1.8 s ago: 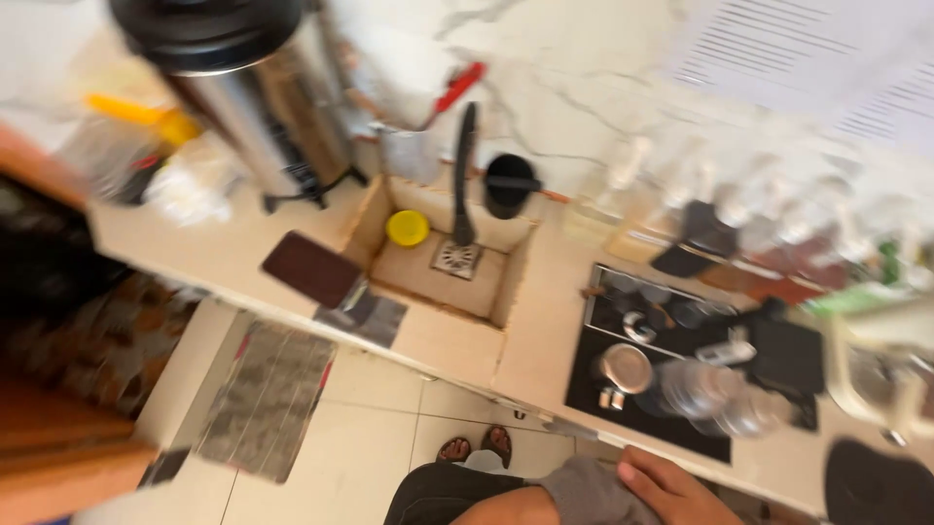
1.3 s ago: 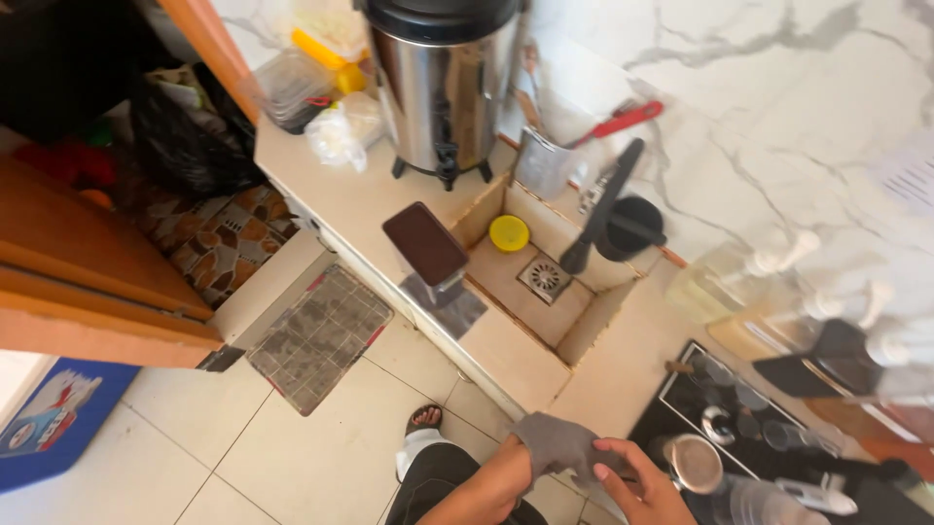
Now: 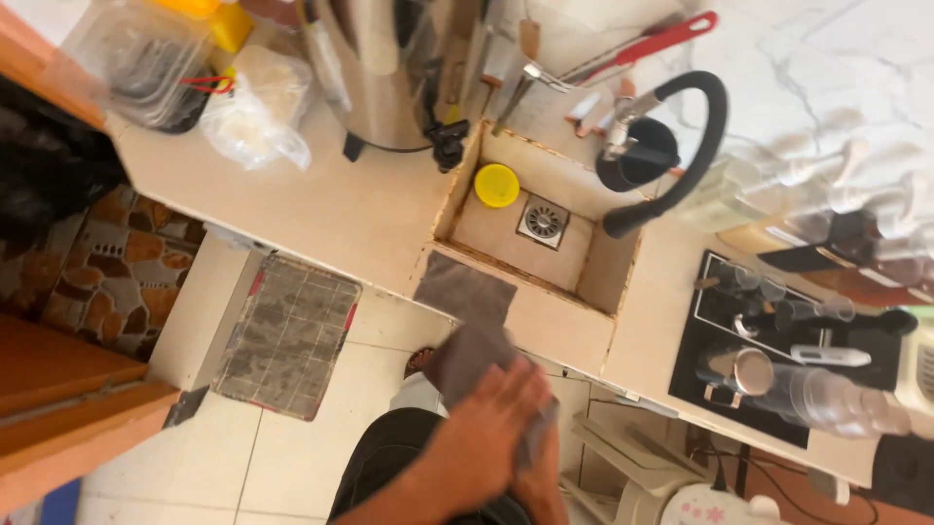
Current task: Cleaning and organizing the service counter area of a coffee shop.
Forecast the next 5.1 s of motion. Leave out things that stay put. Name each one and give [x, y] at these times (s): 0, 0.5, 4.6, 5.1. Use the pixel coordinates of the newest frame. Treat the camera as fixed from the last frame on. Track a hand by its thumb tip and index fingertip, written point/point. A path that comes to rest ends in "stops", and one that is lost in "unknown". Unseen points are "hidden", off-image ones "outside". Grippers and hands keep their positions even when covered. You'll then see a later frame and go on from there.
grey cleaning cloth: [479, 367] [664, 451] hidden hidden
dark brown rectangular lid: [567, 387] [665, 503] hidden hidden
left hand: [505, 440]/[534, 379] [646, 490]/[690, 453] unknown
right hand: [492, 441]/[525, 397] [604, 502]/[661, 486] unknown

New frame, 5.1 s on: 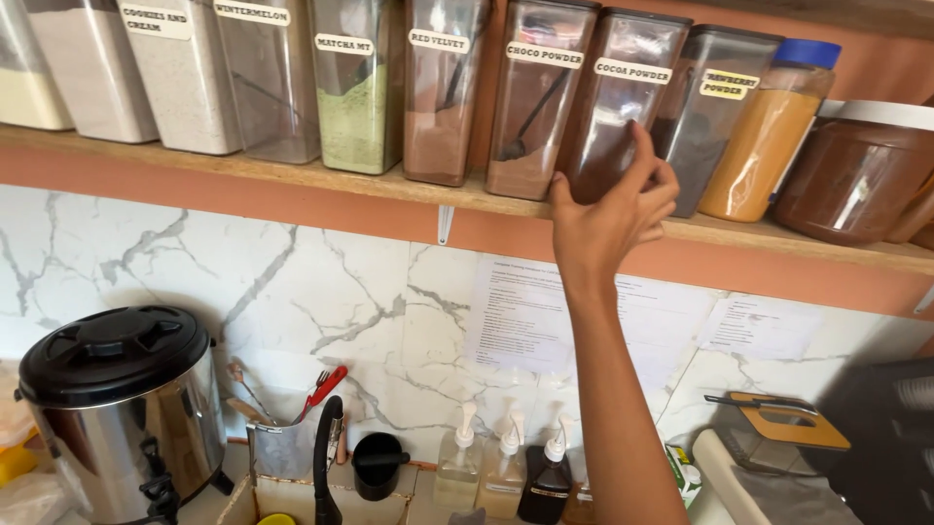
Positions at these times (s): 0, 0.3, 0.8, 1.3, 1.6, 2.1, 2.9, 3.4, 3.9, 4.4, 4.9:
grey cleaning cloth: hidden hidden [394, 347] [457, 281] [543, 299] [517, 295] [499, 289] [498, 290] [499, 295] [500, 296] [412, 286]
dark brown rectangular lid: [647, 16] [671, 20] stops
cocoa powder container: [620, 109] [638, 117] stops
choco powder container: [537, 99] [537, 99] [537, 99] [537, 99] [556, 100] [563, 102] [559, 107] [561, 111] [559, 110] [564, 111] [555, 104]
red velvet powder container: [441, 88] [441, 88] [441, 88] [441, 88] [455, 85] [469, 87] [468, 98] stops
matcha powder container: [355, 83] [355, 83] [355, 83] [355, 83] [355, 83] [355, 83] [362, 74] [377, 78] stops
right hand: [558, 190]/[635, 130] [507, 196]/[562, 146] [382, 294]/[376, 262] [462, 205]/[469, 191] [534, 173]/[581, 152] [504, 187]/[605, 137] [497, 195]/[588, 149] [505, 195]/[593, 154] [493, 196]/[581, 152] [496, 199]/[583, 158] [409, 172]/[468, 123]

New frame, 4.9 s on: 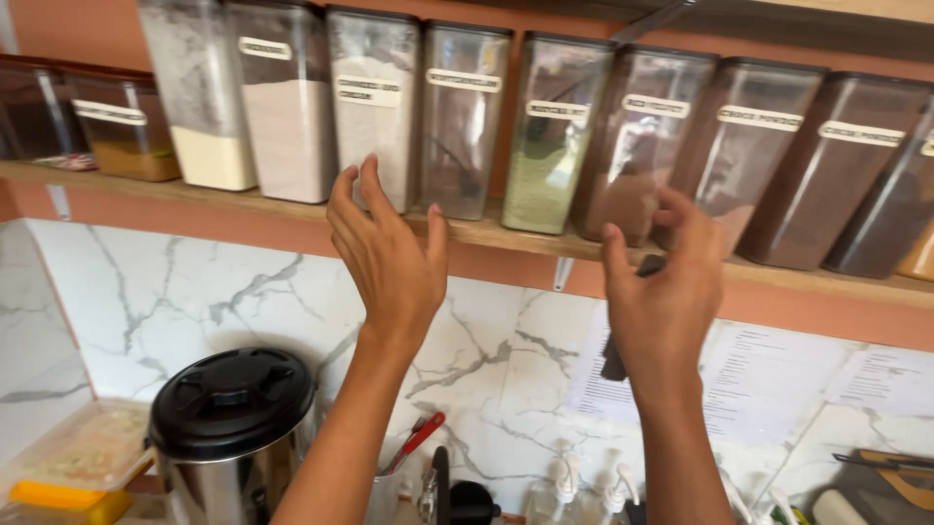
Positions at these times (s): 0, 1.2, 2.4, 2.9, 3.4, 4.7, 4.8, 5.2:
grey cleaning cloth: [619, 343] [429, 306] [421, 331] [418, 336] [415, 335] [416, 338] [414, 338] [388, 377]
wintermelon powder container: [461, 121] [473, 107] [466, 110] [460, 106] [468, 116] [473, 122] [471, 125] [447, 167]
cookies and cream powder container: [372, 105] [379, 112] [369, 127] stops
left hand: [437, 210]/[373, 157] [408, 191]/[330, 125] [322, 186]/[240, 146] [291, 184]/[223, 155] [247, 177]/[170, 149] [249, 177]/[159, 148] [240, 186]/[156, 152] [119, 180]/[34, 150]
right hand: [611, 228]/[695, 182] [425, 190]/[509, 104] [414, 216]/[490, 144] [410, 213]/[487, 144] [414, 215]/[492, 152] [421, 216]/[497, 162] [417, 219]/[492, 167] [412, 275]/[449, 241]

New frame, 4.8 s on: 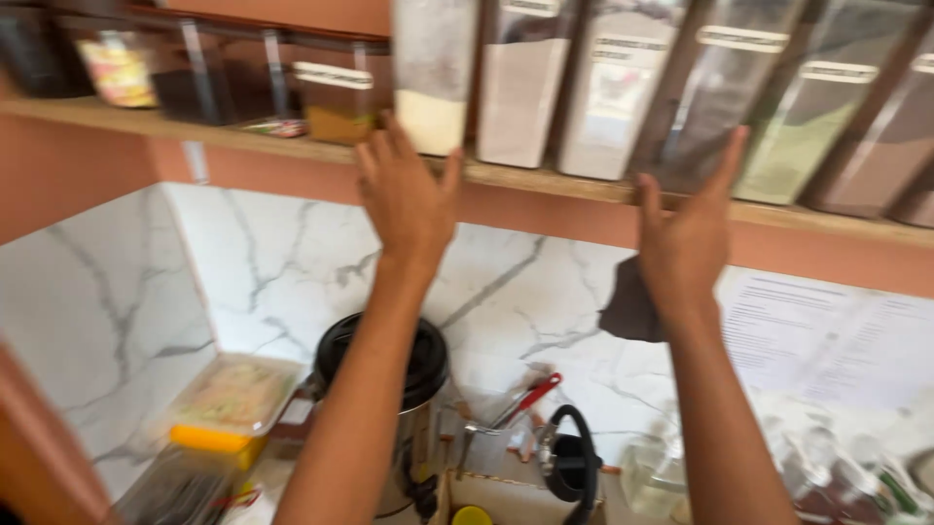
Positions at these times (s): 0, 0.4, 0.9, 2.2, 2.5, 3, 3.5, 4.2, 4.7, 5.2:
grey cleaning cloth: [632, 303] [600, 339] [588, 363] [306, 328] [306, 313] [305, 315] [352, 364] outside outside outside
wintermelon powder container: [722, 88] [687, 128] stops
small container of dark topping: [190, 70] [190, 70] [190, 70] [155, 63] [154, 64] [149, 63] [135, 64] hidden hidden hidden
left hand: [456, 153]/[378, 120] [354, 149]/[280, 121] [366, 151]/[293, 126] [193, 118]/[132, 92] [198, 125]/[118, 84] [201, 127]/[123, 88] [246, 132]/[175, 85] [765, 265]/[766, 247] outside outside
right hand: [636, 185]/[745, 132] [617, 242]/[693, 210] [613, 267]/[702, 226] [319, 223]/[345, 133] [320, 222]/[348, 137] [321, 223]/[362, 150] [375, 259]/[438, 179] [877, 463]/outside outside outside

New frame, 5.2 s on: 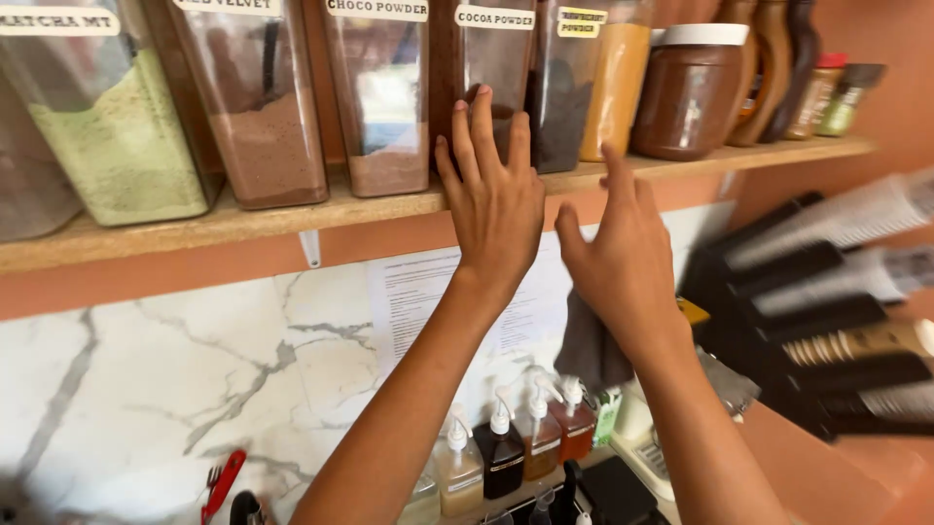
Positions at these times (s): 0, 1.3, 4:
grey cleaning cloth: [591, 344] [584, 275] outside
left hand: [528, 169]/[521, 116] [527, 168]/[506, 119] outside
right hand: [556, 223]/[597, 153] [532, 176]/[597, 139] outside

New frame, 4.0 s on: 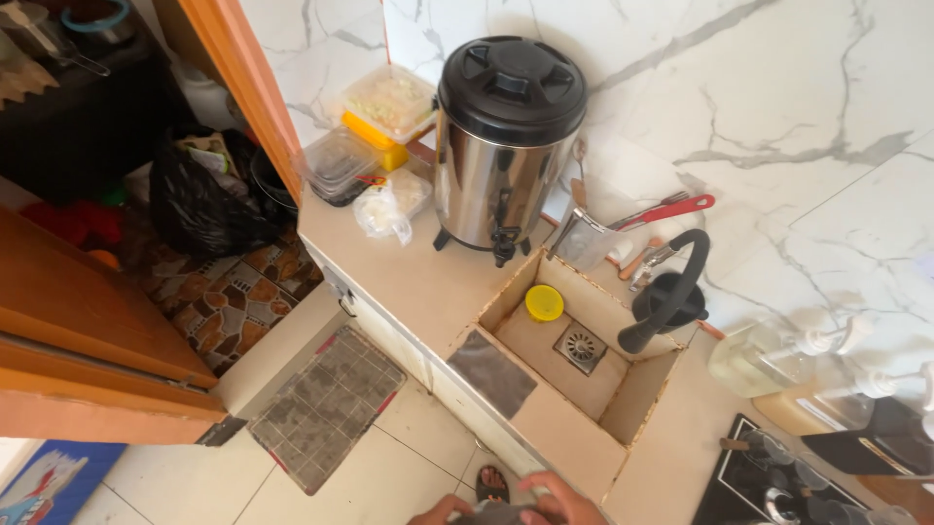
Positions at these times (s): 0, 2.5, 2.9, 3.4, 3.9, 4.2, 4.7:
grey cleaning cloth: [493, 515] hidden outside outside hidden hidden hidden
left hand: [469, 515]/[470, 503] outside outside outside unknown

